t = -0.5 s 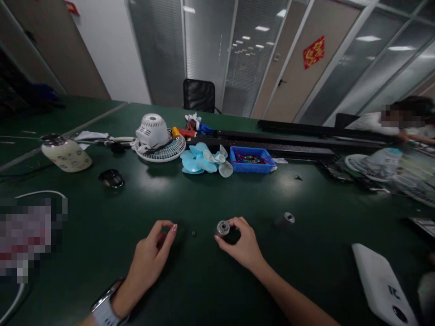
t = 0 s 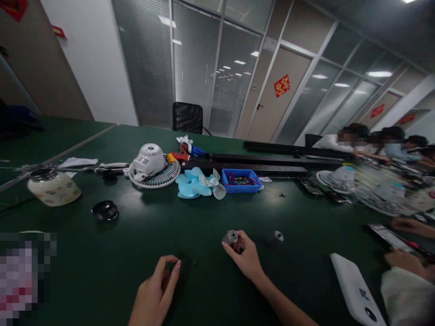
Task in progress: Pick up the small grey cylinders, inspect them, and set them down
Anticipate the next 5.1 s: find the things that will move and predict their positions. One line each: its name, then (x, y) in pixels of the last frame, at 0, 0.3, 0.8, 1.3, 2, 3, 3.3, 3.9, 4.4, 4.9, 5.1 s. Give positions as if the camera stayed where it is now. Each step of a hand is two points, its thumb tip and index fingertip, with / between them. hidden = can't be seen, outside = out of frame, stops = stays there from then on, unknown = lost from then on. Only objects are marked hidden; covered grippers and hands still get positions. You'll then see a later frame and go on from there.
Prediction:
small grey metal cylinder: (230, 238) (247, 223) stops
small grey metal cylinder: (275, 237) (275, 237) (275, 237) hidden hidden (277, 239) (276, 241) (211, 264) (207, 265) stops
tiny dark metal ring: (194, 263) (194, 263) (194, 263) (249, 221) hidden hidden hidden hidden hidden hidden hidden
tiny dark metal ring: hidden hidden hidden hidden hidden hidden hidden hidden (208, 262) (194, 260) (189, 261)
left hand: (179, 268)/(178, 263) (179, 267)/(177, 262) (177, 262)/(173, 256) (177, 265)/(175, 258) (178, 266)/(176, 259) (183, 277)/(176, 264) (181, 278)/(175, 262) (191, 287)/(189, 265) (205, 269)/(208, 255) (194, 266)/(193, 260) (190, 264)/(188, 258)
right hand: (226, 244)/(228, 239) (241, 225)/(245, 219) (199, 272)/(196, 257) (250, 227)/(248, 224) (256, 225)/(262, 215) (268, 239)/(280, 230) (269, 243)/(277, 237) (203, 277)/(207, 260) (204, 278)/(204, 261) (202, 278)/(201, 261) (203, 273)/(204, 257)

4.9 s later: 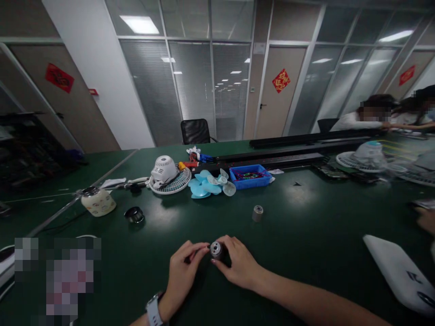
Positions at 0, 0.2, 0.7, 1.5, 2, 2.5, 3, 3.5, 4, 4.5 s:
small grey metal cylinder: (217, 250) (220, 249) (221, 246) (239, 244) (237, 245) (237, 248) (243, 253) (242, 251) (277, 229) (277, 232)
tiny dark metal ring: (209, 246) (205, 249) (212, 249) (205, 251) hidden hidden hidden (207, 271) stops
left hand: (208, 249)/(209, 247) (206, 249)/(205, 247) (209, 248)/(211, 248) (201, 251)/(202, 248) (201, 250)/(198, 234) (203, 251)/(200, 236) (199, 250)/(200, 238) (201, 249)/(200, 238) (199, 254)/(198, 244) (195, 257)/(196, 246)
right hand: (218, 263)/(216, 247) (219, 259)/(219, 244) (219, 255)/(221, 244) (239, 257)/(236, 241) (237, 257)/(235, 241) (234, 261)/(236, 242) (239, 262)/(236, 246) (239, 265)/(238, 246) (271, 237)/(276, 229) (266, 237)/(275, 217)

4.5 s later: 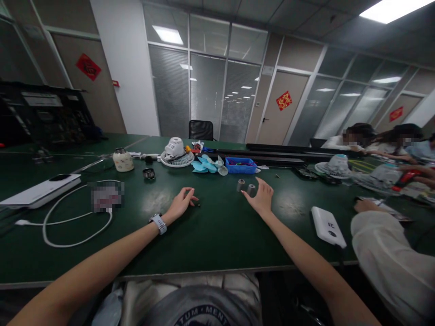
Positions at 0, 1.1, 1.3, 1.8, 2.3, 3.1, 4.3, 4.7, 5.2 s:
small grey metal cylinder: (241, 185) (241, 185) (241, 185) (241, 185) (240, 186) (210, 203) (210, 201) (216, 201) (251, 193)
tiny dark metal ring: hidden hidden hidden hidden hidden hidden (196, 197) (194, 206) (194, 206)
tiny dark metal ring: (199, 206) (249, 185) (250, 184) hidden hidden hidden hidden hidden hidden
left hand: (193, 190)/(193, 191) (191, 191)/(189, 192) (191, 191)/(189, 192) (191, 191)/(190, 192) (193, 193)/(191, 193) (208, 200)/(205, 192) (195, 198)/(191, 191) (189, 191)/(189, 192) (188, 192)/(189, 193)
right hand: (241, 193)/(250, 182) (251, 184)/(250, 185) (251, 184)/(251, 184) (246, 193)/(249, 184) (244, 184)/(248, 177) (203, 208)/(207, 202) (205, 208)/(209, 200) (213, 207)/(216, 201) (243, 195)/(248, 184)

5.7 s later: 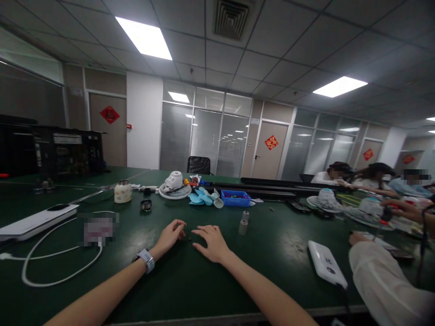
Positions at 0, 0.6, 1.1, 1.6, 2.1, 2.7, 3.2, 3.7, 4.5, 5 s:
small grey metal cylinder: (243, 227) (243, 227) (243, 227) (243, 227) (242, 227) (253, 222) stops
small grey metal cylinder: (245, 216) (245, 216) (245, 216) (245, 216) (245, 216) (245, 216) (245, 219) (209, 225) (201, 234) (201, 234)
tiny dark metal ring: (190, 239) (190, 239) (243, 215) (244, 219) hidden hidden hidden hidden hidden hidden
tiny dark metal ring: hidden hidden hidden hidden hidden hidden hidden hidden (203, 229) (193, 239)
left hand: (185, 224)/(185, 225) (187, 225)/(186, 226) (187, 224)/(187, 225) (188, 226)/(188, 227) (187, 227)/(188, 227) (188, 227)/(188, 227) (188, 228)/(188, 228) (189, 228)/(188, 227) (203, 228)/(201, 218) (192, 238)/(191, 226)
right hand: (194, 246)/(193, 232) (191, 242)/(189, 240) (243, 214)/(243, 214) (245, 220)/(246, 220) (240, 229)/(243, 221) (250, 225)/(255, 216) (244, 217)/(250, 217) (211, 226)/(216, 222) (197, 239)/(203, 233) (198, 239)/(204, 234)

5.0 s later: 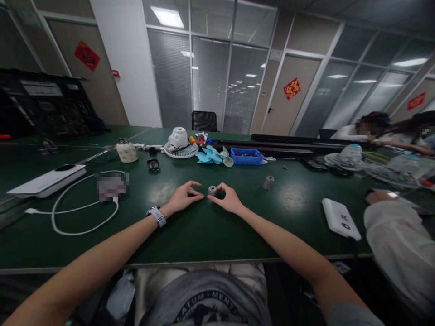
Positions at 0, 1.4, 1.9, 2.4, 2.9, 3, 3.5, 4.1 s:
small grey metal cylinder: (268, 183) (268, 183) (268, 183) (268, 183) (268, 183) (268, 183) (269, 177) (213, 192)
small grey metal cylinder: (212, 193) (251, 176) stops
tiny dark metal ring: (204, 197) (202, 197) (215, 186) (252, 170) hidden hidden hidden hidden
left hand: (203, 197)/(201, 186) (187, 184)/(190, 179) (187, 189)/(194, 187) (186, 191)/(194, 189) (186, 191)/(194, 189) (186, 191)/(194, 190) (187, 192)/(195, 190) (199, 187)/(204, 183)
right hand: (209, 198)/(215, 193) (227, 181)/(228, 173) (219, 186)/(218, 184) (255, 169)/(254, 169) (257, 170)/(261, 165) (261, 173)/(266, 167) (260, 177)/(266, 169) (206, 198)/(209, 180)

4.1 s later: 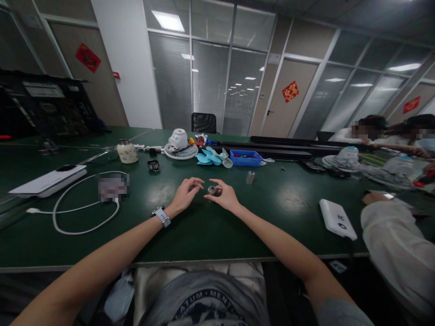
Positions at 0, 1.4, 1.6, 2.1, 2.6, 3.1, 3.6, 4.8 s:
small grey metal cylinder: (213, 192) (219, 192) (240, 190) (267, 184) stops
tiny dark metal ring: hidden (201, 197) (201, 197) (201, 197) (201, 197) (202, 197) (271, 176) hidden
left hand: (199, 187)/(203, 184) (192, 188)/(197, 187) (192, 188)/(197, 188) (192, 188)/(197, 189) (184, 183)/(176, 177) (185, 183)/(179, 178) (186, 184)/(182, 179) (189, 184)/(185, 180)
right hand: (206, 198)/(209, 180) (216, 198)/(214, 188) (239, 196)/(234, 187) (264, 187)/(263, 180) (206, 200)/(201, 188) (206, 198)/(203, 196) (272, 176)/(271, 174) (247, 174)/(252, 173)

